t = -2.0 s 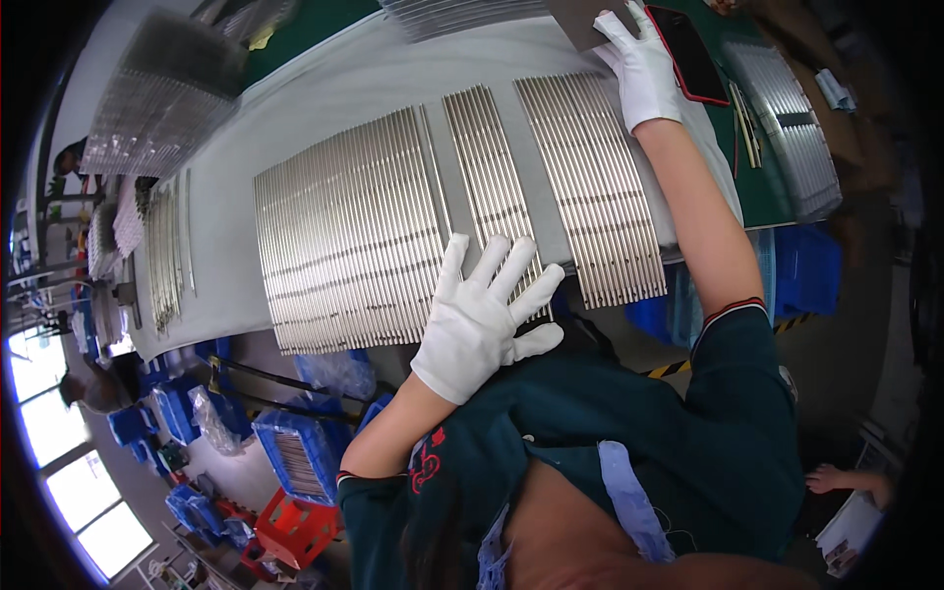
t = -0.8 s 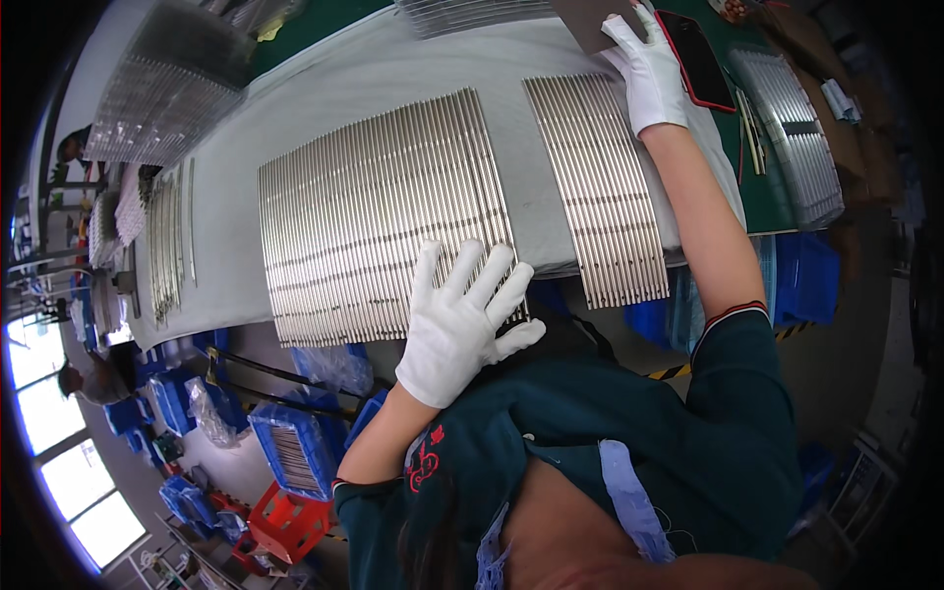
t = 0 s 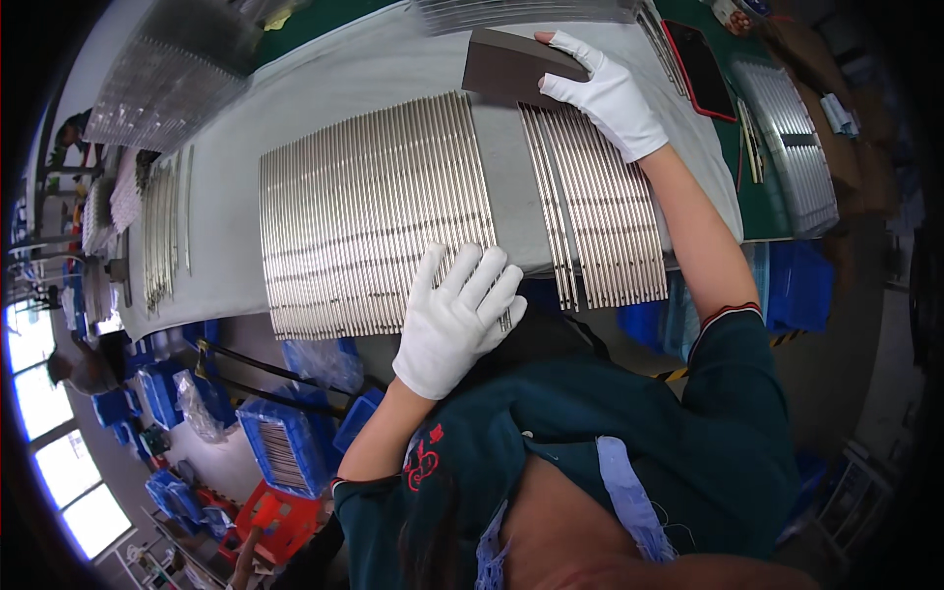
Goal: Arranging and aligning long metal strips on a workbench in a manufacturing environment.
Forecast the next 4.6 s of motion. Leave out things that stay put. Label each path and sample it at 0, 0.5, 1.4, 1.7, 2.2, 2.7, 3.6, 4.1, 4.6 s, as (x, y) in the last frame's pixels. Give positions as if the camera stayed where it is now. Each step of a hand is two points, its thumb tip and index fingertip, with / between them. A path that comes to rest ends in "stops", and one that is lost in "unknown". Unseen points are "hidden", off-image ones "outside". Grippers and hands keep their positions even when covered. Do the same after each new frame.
dark brown sanding block: (519, 68) (516, 78) (486, 112) (482, 113) (570, 23) (587, 25) (589, 26) (588, 16) (583, 17)
left hand: (510, 300)/(509, 272) (521, 309)/(518, 283) (548, 324)/(514, 301) (549, 315)/(514, 300) (531, 316)/(525, 272) (501, 325)/(480, 259) (488, 339)/(481, 282) (488, 332)/(472, 270) (501, 331)/(503, 277)
right hand: (535, 84)/(532, 38) (530, 94)/(523, 48) (520, 123)/(495, 79) (517, 124)/(495, 81) (578, 32)/outside (592, 26)/(614, 2) stops

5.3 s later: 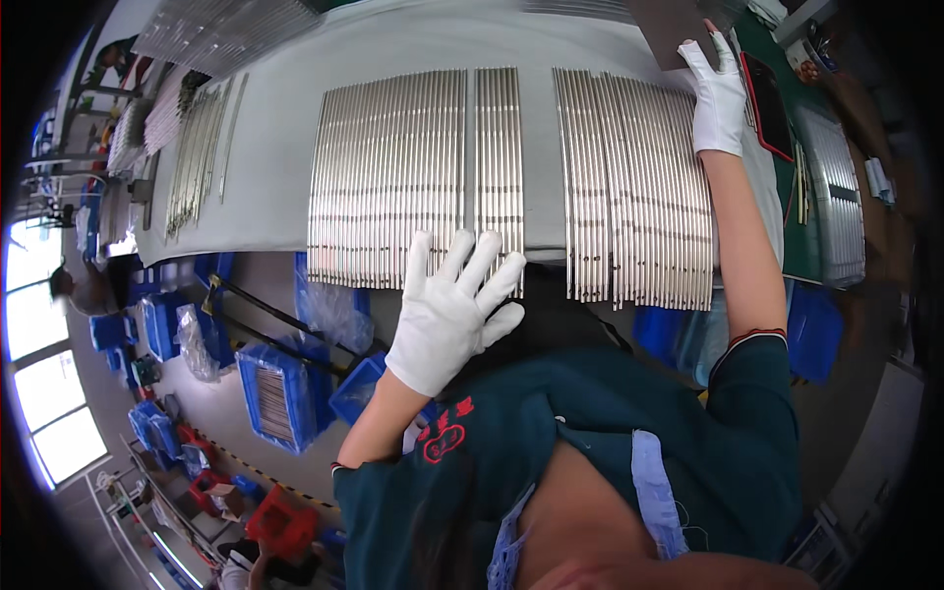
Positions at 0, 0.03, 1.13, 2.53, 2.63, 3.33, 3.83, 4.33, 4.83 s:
row of shiny metal rods: (501, 180) (503, 180) (530, 182) (514, 176) (517, 175) (513, 175) (520, 175) (520, 176) (537, 177)
left hand: (511, 312)/(513, 256) (519, 312)/(523, 258) (538, 318)/(537, 258) (488, 307)/(461, 244) (507, 313)/(486, 251) (449, 288)/(391, 225) (380, 242)/(327, 204) (435, 260)/(374, 203) (614, 320)/(614, 230)

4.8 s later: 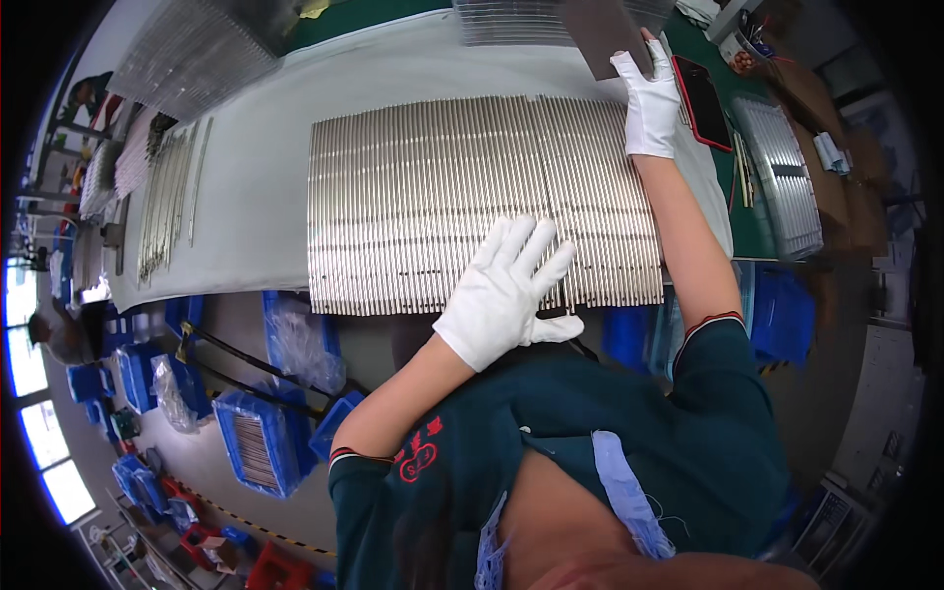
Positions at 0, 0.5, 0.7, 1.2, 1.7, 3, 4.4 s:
dark brown sanding block: (606, 35) (653, 43) (652, 46) (667, 38) (641, 38) (658, 45) (651, 42)
row of shiny metal rods: (487, 201) (498, 200) (499, 201) (489, 198) (483, 200) (454, 194) (451, 201)
left hand: (575, 327)/(564, 242) (609, 329)/(614, 255) (611, 321)/(625, 257) (622, 336)/(642, 278) (407, 319)/(359, 260) (401, 345)/(358, 297) (447, 352)/(398, 291)
right hand: (613, 50)/(635, 29) (660, 45)/(681, 36) (660, 46)/(681, 36) (679, 49)/(696, 41) (652, 50)/(671, 39) (666, 60)/(684, 49) (658, 55)/(678, 46)

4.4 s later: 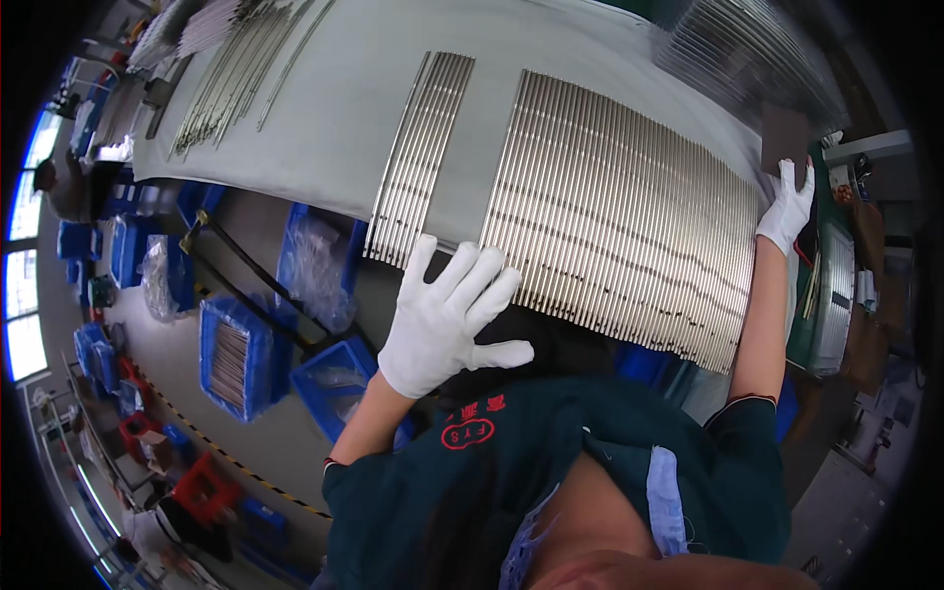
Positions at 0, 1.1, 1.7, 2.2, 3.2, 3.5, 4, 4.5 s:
dark brown sanding block: (785, 140) (777, 140) (774, 135) (772, 136) (765, 142) (770, 148) (776, 143) (776, 155)
row of shiny metal rods: (593, 206) (613, 213) (610, 215) (613, 217) (617, 218) (616, 222) (611, 212) (623, 227)
left hand: (527, 353)/(502, 274) (506, 344)/(495, 277) (561, 357)/(575, 291) (524, 345)/(523, 272) (587, 367)/(616, 313) (544, 347)/(563, 290) (584, 365)/(611, 311) (557, 348)/(595, 287)

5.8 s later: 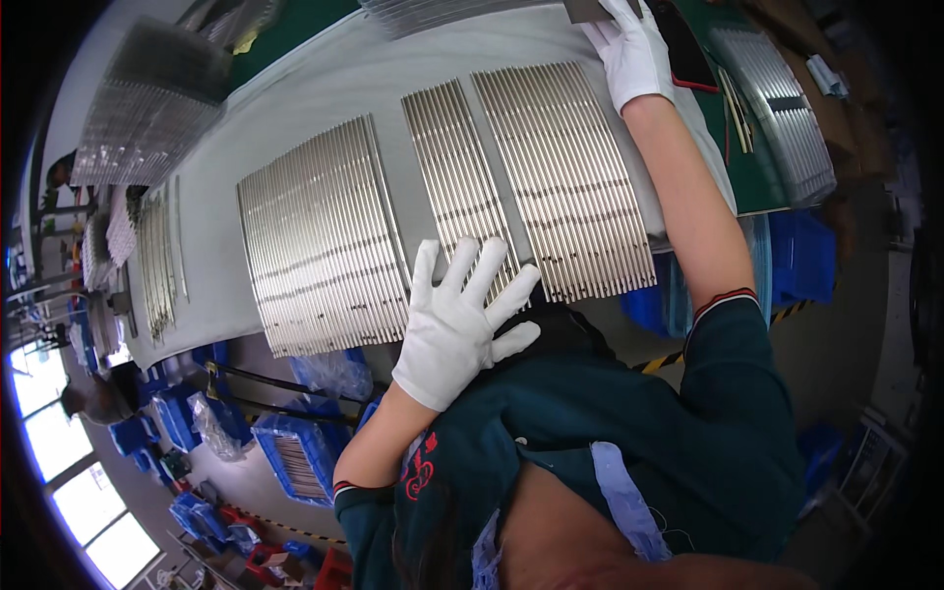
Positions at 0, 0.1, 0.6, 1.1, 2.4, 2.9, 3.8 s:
dark brown sanding block: (593, 9) (599, 17) (581, 18) hidden (552, 104) (554, 113) (514, 153)
row of shiny metal rods: (460, 192) (451, 196) (420, 216) (422, 216) (435, 213) stops
left hand: (528, 331)/(524, 271) (504, 333)/(492, 273) (558, 317)/(559, 245) (536, 321)/(521, 249) (545, 275)/(563, 233) (556, 293)/(567, 249) (553, 286)/(569, 246)
right hand: outside outside outside outside (584, 119)/(616, 73) (590, 143)/(510, 60) (553, 180)/(499, 133)

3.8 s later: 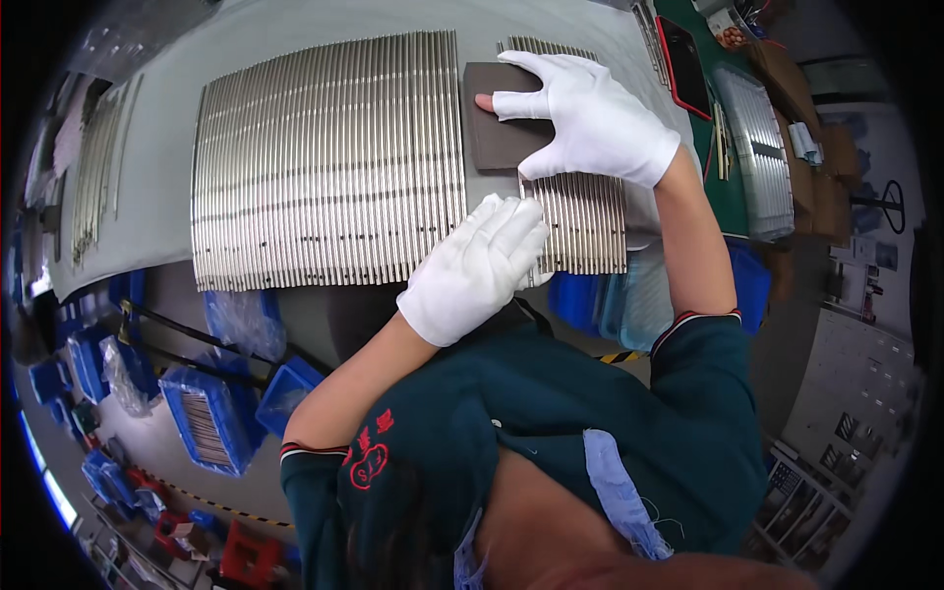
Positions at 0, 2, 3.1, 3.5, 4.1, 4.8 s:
dark brown sanding block: (504, 118) (529, 142) hidden hidden hidden hidden
left hand: (513, 259)/(541, 221) (535, 274)/(536, 244) (538, 286)/(533, 206) (517, 301)/(534, 232) (583, 313)/(615, 236) (450, 269)/(433, 173)
right hand: (536, 154)/(495, 95) (549, 191)/(504, 151) outside (637, 2)/outside outside outside

